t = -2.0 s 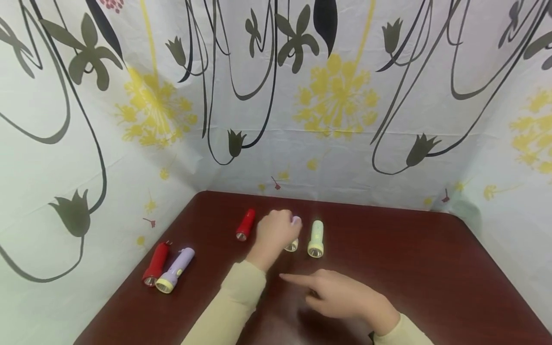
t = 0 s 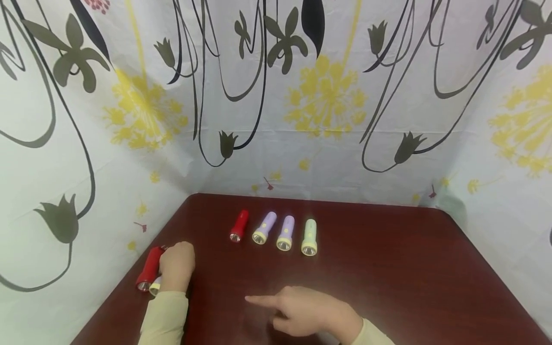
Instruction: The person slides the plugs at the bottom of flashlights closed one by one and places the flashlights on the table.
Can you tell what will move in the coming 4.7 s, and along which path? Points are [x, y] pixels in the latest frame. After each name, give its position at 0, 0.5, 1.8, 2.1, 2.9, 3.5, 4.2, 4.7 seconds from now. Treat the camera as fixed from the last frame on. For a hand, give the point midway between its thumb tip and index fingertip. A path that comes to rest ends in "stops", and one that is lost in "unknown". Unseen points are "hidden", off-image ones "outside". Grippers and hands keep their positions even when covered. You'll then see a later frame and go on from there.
purple flashlight with yellow rim: [164, 273] [163, 274] [184, 244] [199, 237] [231, 239] [253, 248] [269, 255] [275, 259]
left hand: [192, 261] [192, 262] [196, 241] [210, 235] [242, 232] [263, 239] [286, 247] [292, 252]
right hand: [264, 311] [266, 309] [276, 281] [282, 273] [298, 266] [309, 263] [321, 260] [318, 268]

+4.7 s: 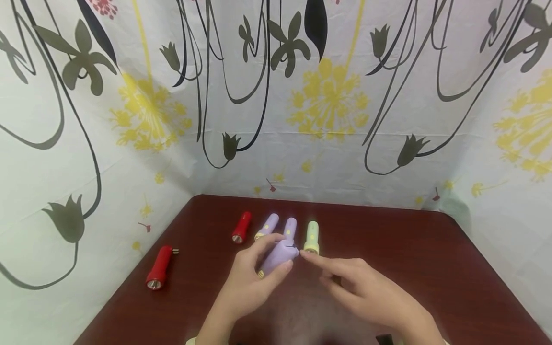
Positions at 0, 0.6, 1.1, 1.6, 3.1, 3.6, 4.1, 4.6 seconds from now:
purple flashlight with yellow rim: [276, 260] [277, 265] [279, 268] [278, 269] [283, 281] [285, 283] stops
left hand: [294, 253] [297, 257] [299, 261] [298, 261] [308, 278] [311, 280] [313, 284] [308, 283]
right hand: [320, 269] [318, 272] [319, 272] [320, 273] [324, 286] [325, 287] [321, 286] [317, 285]

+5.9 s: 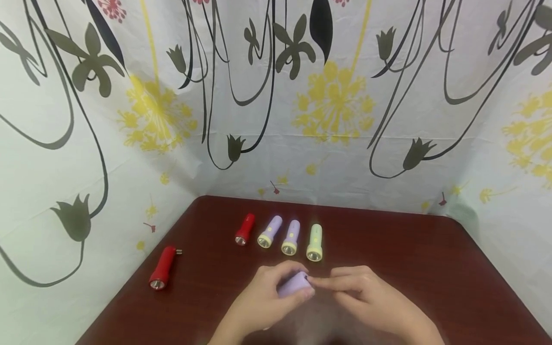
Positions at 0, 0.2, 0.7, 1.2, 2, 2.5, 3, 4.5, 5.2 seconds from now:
purple flashlight with yellow rim: [289, 288] [285, 281] [298, 276] [323, 293] hidden hidden [337, 261] [330, 249] [330, 249]
left hand: [315, 283] [309, 269] [316, 255] [339, 280] unknown
right hand: [326, 288] [331, 285] [337, 282] [335, 283] [326, 288] [317, 287] [340, 264] [342, 262] [299, 273]

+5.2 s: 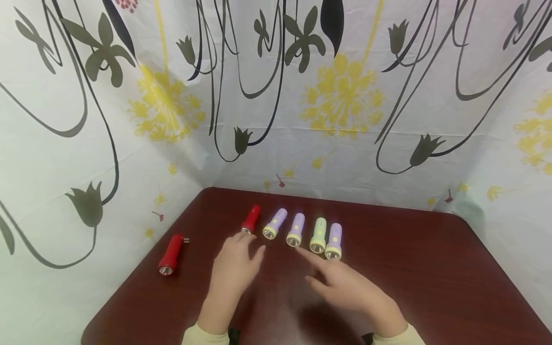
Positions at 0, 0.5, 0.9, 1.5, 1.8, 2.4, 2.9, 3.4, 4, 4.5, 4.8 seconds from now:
red flashlight: [171, 255] [171, 255] [172, 252] [173, 249] [171, 251] [171, 246] [176, 218] [187, 206] [200, 208] [230, 209] [244, 214]
left hand: [265, 243] [228, 244] [194, 241] [187, 241] [186, 249] [184, 246] [189, 223] [199, 211] [211, 214] [240, 210] [254, 214]
right hand: [304, 265] [283, 275] [261, 281] [246, 290] [247, 295] [249, 296] [255, 284] [260, 271] [271, 258] [287, 252] [294, 250]

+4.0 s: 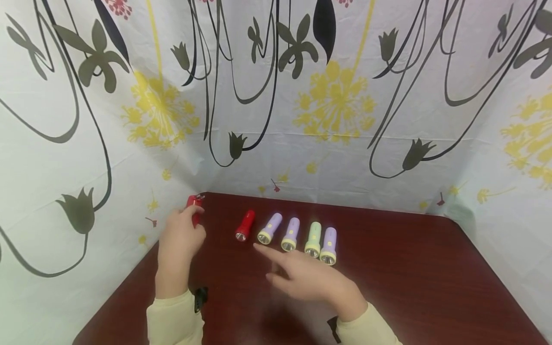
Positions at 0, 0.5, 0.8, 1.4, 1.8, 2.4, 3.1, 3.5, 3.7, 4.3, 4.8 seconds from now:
red flashlight: [193, 213] [223, 213] [238, 219] [249, 232] [260, 234] [267, 237] [272, 239] [275, 245] [277, 246] [279, 248] [282, 251]
left hand: [205, 218] [235, 215] [248, 218] [262, 229] [273, 233] [283, 237] [290, 232] [294, 239] [297, 242] [299, 243] [303, 246]
right hand: [265, 263] [281, 257] [288, 254] [292, 252] [298, 248] [298, 253] [304, 249] [307, 252] [308, 254] stops

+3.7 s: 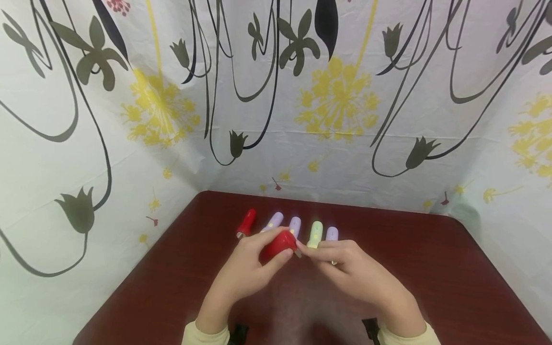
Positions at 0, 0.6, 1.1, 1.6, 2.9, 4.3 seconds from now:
red flashlight: [277, 248] [279, 250] [281, 253] [284, 256] [283, 259] [283, 261]
left hand: [298, 243] [300, 244] [303, 247] [306, 249] [306, 254] [306, 260]

